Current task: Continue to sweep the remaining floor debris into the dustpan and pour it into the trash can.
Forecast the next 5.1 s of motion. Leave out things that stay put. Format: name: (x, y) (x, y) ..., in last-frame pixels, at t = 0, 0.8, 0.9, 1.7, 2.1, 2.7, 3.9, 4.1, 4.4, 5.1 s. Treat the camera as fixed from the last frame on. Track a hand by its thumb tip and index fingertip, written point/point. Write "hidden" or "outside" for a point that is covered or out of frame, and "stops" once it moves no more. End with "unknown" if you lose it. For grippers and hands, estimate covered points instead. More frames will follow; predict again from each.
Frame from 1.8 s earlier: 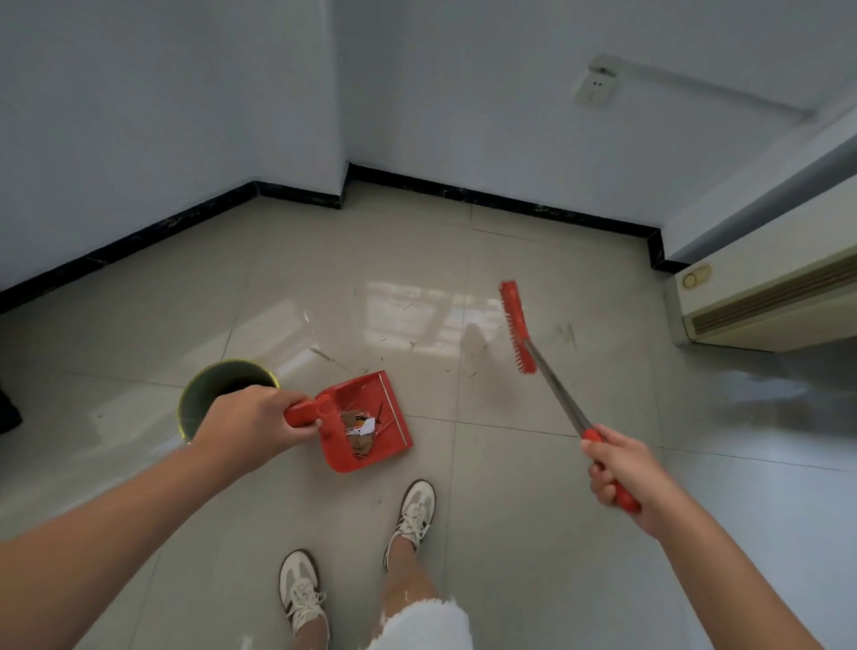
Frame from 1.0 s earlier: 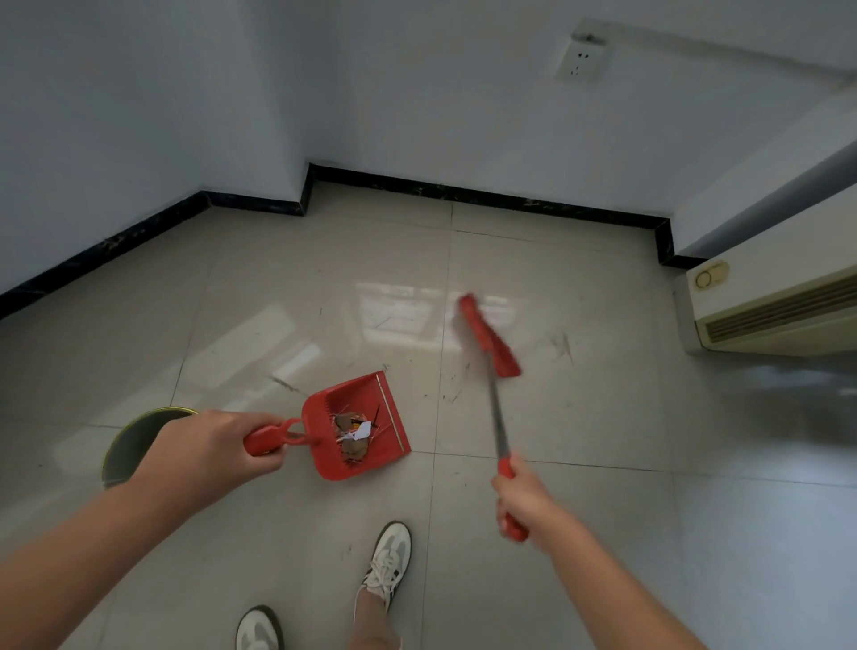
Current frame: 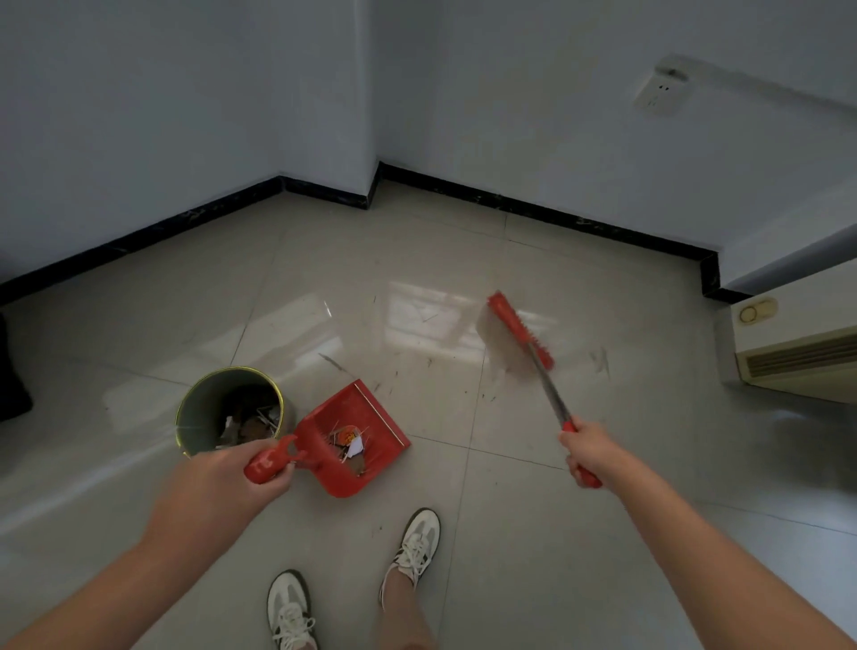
red broom with metal handle: (542, 375) (414, 528) (419, 475) (377, 474) (330, 605) (402, 574) (238, 552) (224, 553) (212, 562) (221, 555)
red long-handled dustpan: (345, 440) (297, 463) (285, 475) (276, 488) (220, 557) outside outside outside outside outside
paper and cardboard scraps: (349, 450) (298, 476) (287, 489) (280, 507) (224, 576) outside outside outside (243, 427) (243, 427)
left hand: (289, 475)/(287, 468) (247, 531)/(246, 513) (242, 548)/(240, 526) (256, 518)/(237, 529) (207, 542)/(195, 547) outside outside outside outside outside
right hand: (570, 456)/(557, 441) outside/(507, 616) outside/(498, 567) (445, 572)/(433, 532) outside outside (327, 559)/(338, 574) (312, 555)/(324, 570) (299, 569)/(309, 581) (320, 561)/(337, 571)

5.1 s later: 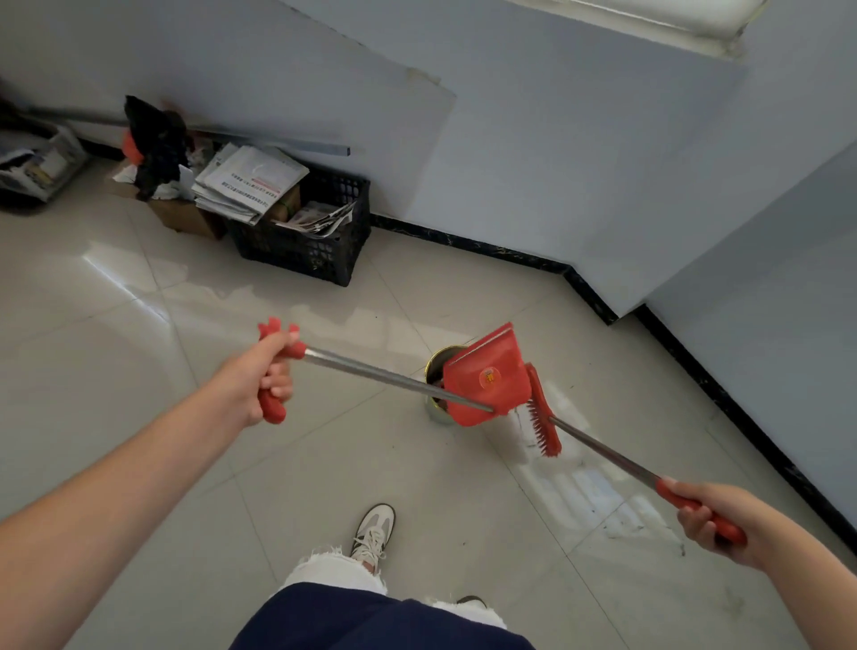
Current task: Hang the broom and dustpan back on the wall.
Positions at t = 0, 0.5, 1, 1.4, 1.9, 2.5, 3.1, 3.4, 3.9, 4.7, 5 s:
red broom with metal handle: (593, 446) (693, 514) (807, 598) outside (841, 482) (765, 352) (765, 314) (764, 315) (738, 342) (788, 293) outside
red long-handled dustpan: (479, 381) (602, 371) (697, 409) (779, 428) (743, 396) (697, 371) (679, 358) (674, 351) (684, 359) (761, 343) (832, 261)
left hand: (298, 334)/(288, 351) (550, 287)/(539, 293) (676, 358)/(651, 358) (741, 386)/(730, 383) (729, 391)/(720, 387) (693, 359)/(699, 358) (679, 351)/(706, 362) (693, 358)/(705, 359) (697, 356)/(709, 357) (752, 289)/(747, 286) (853, 168)/(853, 175)
right hand: (664, 488)/(670, 500) (764, 598)/(771, 612) outside outside (848, 511)/outside (776, 373)/(790, 368) (787, 331)/(794, 322) (787, 327)/(785, 318) (802, 326)/(788, 313) (838, 252)/(836, 246) outside

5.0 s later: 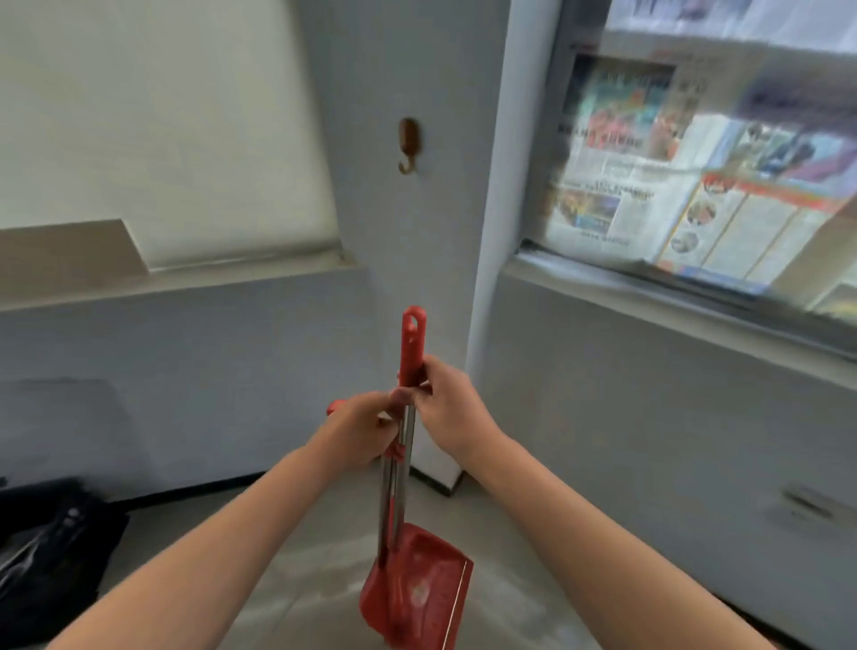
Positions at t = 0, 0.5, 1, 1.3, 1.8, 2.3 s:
red broom with metal handle: (403, 462) (357, 316) (369, 294) (375, 292) (373, 289) (378, 304)
red long-handled dustpan: (412, 576) (342, 397) (346, 344) (347, 337) (346, 332) (355, 346)
left hand: (396, 424)/(406, 426) (362, 258)/(381, 254) (391, 224)/(407, 224) (397, 228)/(412, 228) (392, 224)/(404, 220) (399, 238)/(412, 244)
right hand: (397, 394)/(400, 385) (358, 255)/(362, 251) (389, 224)/(398, 226) (393, 226)/(402, 229) (389, 222)/(399, 223) (396, 232)/(406, 236)

